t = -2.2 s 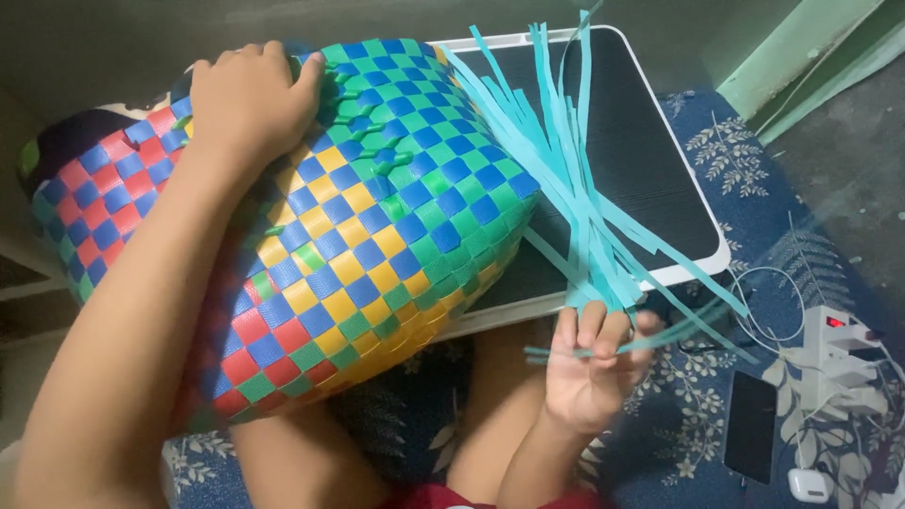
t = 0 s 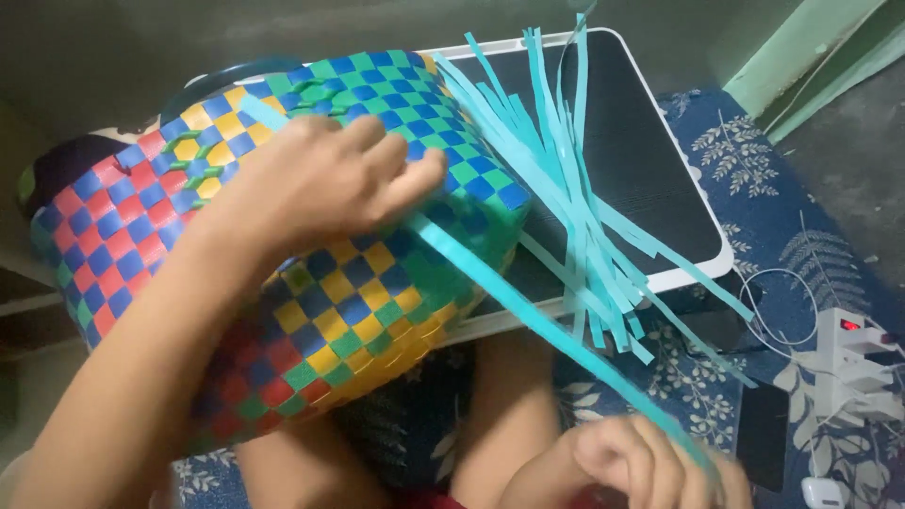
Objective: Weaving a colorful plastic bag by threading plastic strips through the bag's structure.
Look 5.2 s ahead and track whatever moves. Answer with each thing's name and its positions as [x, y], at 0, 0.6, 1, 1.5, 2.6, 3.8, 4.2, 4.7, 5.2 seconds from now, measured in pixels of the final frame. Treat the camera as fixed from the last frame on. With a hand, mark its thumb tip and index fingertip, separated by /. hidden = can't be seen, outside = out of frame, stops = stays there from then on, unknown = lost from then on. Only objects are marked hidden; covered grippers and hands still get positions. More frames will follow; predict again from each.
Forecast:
multicolored woven plastic bag: [283, 247] [268, 250] [263, 247] [263, 247] [257, 249] [259, 253] [251, 254] [257, 239] [257, 239]
turquoise plastic strip: [509, 297] [470, 335] [478, 344] [523, 343] [532, 359] [526, 357] [495, 366] [494, 363] [529, 352]
left hand: [396, 154]/[429, 145] [463, 250]/[461, 226] [482, 277]/[462, 263] [463, 245]/[449, 242] [437, 294]/[440, 268] [455, 233]/[441, 235] [460, 242]/[457, 236] [489, 318]/[493, 311] [532, 313]/[539, 303]
right hand: [696, 481]/[700, 503] [518, 341]/[515, 335] [458, 341]/[478, 302] [530, 368]/[540, 354] [535, 366]/[541, 349] [469, 285]/[478, 263] [471, 283]/[479, 274] [506, 281]/[512, 287] [539, 255]/[552, 261]

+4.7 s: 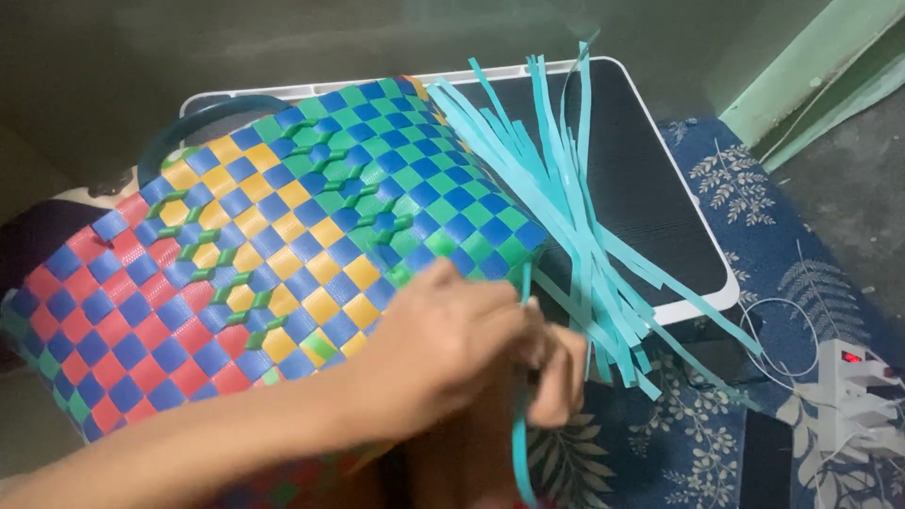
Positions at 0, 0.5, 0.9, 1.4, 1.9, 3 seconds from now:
multicolored woven plastic bag: [276, 283] [276, 283] [276, 283] [276, 283] [306, 293] [318, 297]
turquoise plastic strip: [520, 403] [554, 390] [544, 394] [560, 400] [659, 423] [593, 420]
left hand: [517, 358]/[522, 352] [558, 352]/[567, 343] [541, 340]/[550, 335] [565, 494]/[568, 484] outside [131, 28]/[147, 45]
right hand: [527, 315]/[535, 323] [559, 289]/[575, 298] [527, 298]/[540, 291] [553, 273]/[564, 268] [638, 303]/[648, 296] [549, 364]/[560, 350]

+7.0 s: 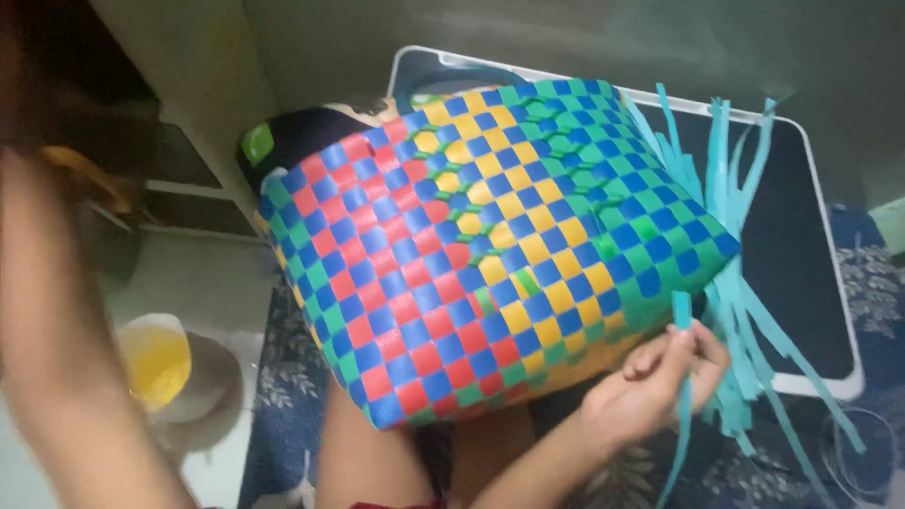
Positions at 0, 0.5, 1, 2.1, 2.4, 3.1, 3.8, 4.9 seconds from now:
multicolored woven plastic bag: [488, 247] [488, 247] [465, 245] [446, 245] [453, 242] [450, 243] [434, 247] [447, 214]
turquoise plastic strip: [684, 417] [675, 424] [707, 448] [684, 440] [690, 442] [670, 438] [653, 418] [539, 194]
right hand: [685, 335]/[694, 331] [627, 337]/[628, 321] [644, 340]/[632, 320] [607, 339]/[647, 319] [619, 332]/[662, 312] [643, 325]/[605, 354] [628, 335]/[597, 352] [666, 360]/[640, 362]

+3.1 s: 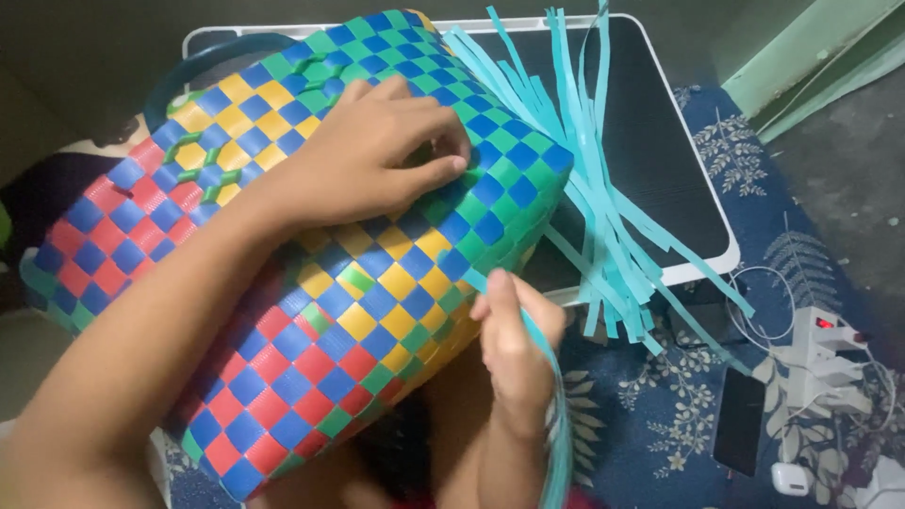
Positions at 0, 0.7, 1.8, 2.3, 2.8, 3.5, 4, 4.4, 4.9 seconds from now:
multicolored woven plastic bag: [304, 247] [289, 257] [310, 211] [313, 204] [317, 196] [287, 241] [288, 246] [307, 239] [318, 240]
turquoise plastic strip: [556, 389] [538, 374] [395, 164] [368, 147] [321, 117] [395, 178] [382, 173] [394, 193] [352, 138]
left hand: [460, 163]/[453, 162] [441, 259]/[427, 211] outside unknown
right hand: [506, 282]/[479, 322] [495, 296]/[471, 323] [544, 306]/[522, 316] [567, 303]/[599, 256] [532, 252]/[538, 206] [456, 374]/[452, 359] [465, 382]/[453, 382] [468, 362]/[464, 384] [479, 316]/[475, 333]

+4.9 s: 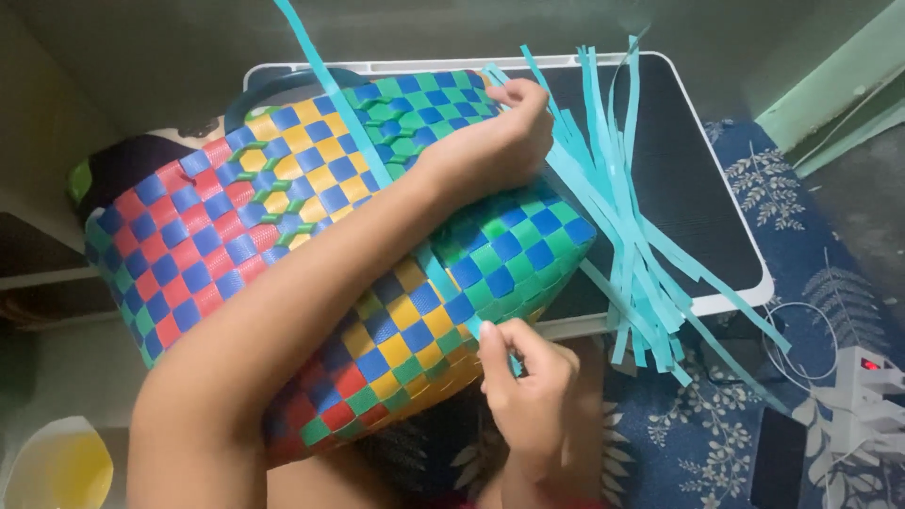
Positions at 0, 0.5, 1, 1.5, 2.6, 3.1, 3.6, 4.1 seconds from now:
right hand: [488, 333]/[484, 351] [473, 347]/[459, 373] [474, 350]/[460, 375] [482, 356]/[472, 356] [472, 347]/[476, 341] [473, 345]/[477, 337] [472, 307]/[481, 318] [469, 326]/[462, 321]

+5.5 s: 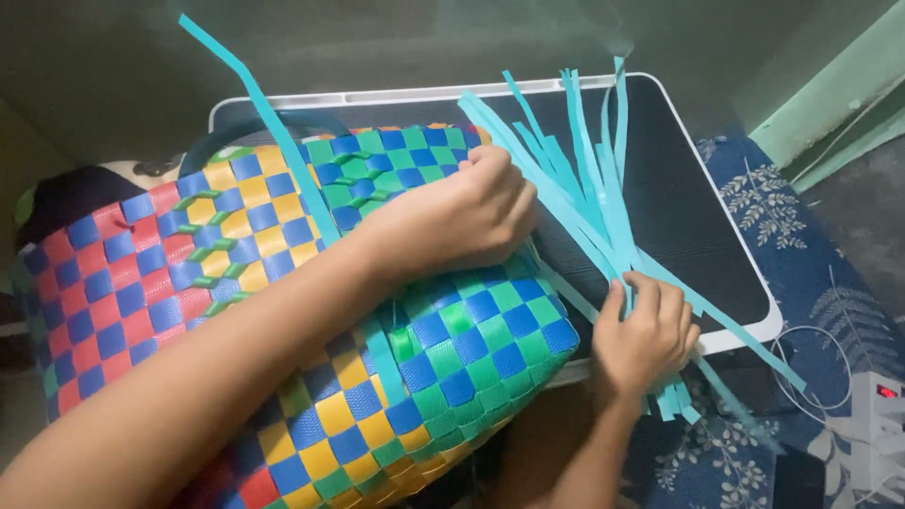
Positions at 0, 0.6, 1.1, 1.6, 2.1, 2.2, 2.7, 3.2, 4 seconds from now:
multicolored woven plastic bag: [297, 318] [287, 331] [290, 339] [294, 332] [293, 331] [298, 331] [299, 328] [294, 324] [291, 335]
turquoise plastic strip: [619, 212] [698, 219] [681, 202] [602, 199] [573, 234] [580, 241] [539, 237] [594, 229] [683, 216]
left hand: [504, 182]/[490, 187] [498, 191]/[489, 190] [530, 227]/[551, 233] [526, 204]/[612, 284] [534, 197]/[547, 220] [509, 183]/[585, 299] [527, 197]/[538, 204] [494, 168]/[523, 114] [488, 160]/[498, 108]
right hand: [615, 285]/[630, 279] [639, 291]/[644, 305] [639, 300]/[645, 313] [589, 331]/[606, 316] [583, 358]/[608, 327] [582, 360]/[605, 328] [578, 366]/[589, 321] [640, 361]/[658, 333] [631, 379]/[668, 339]

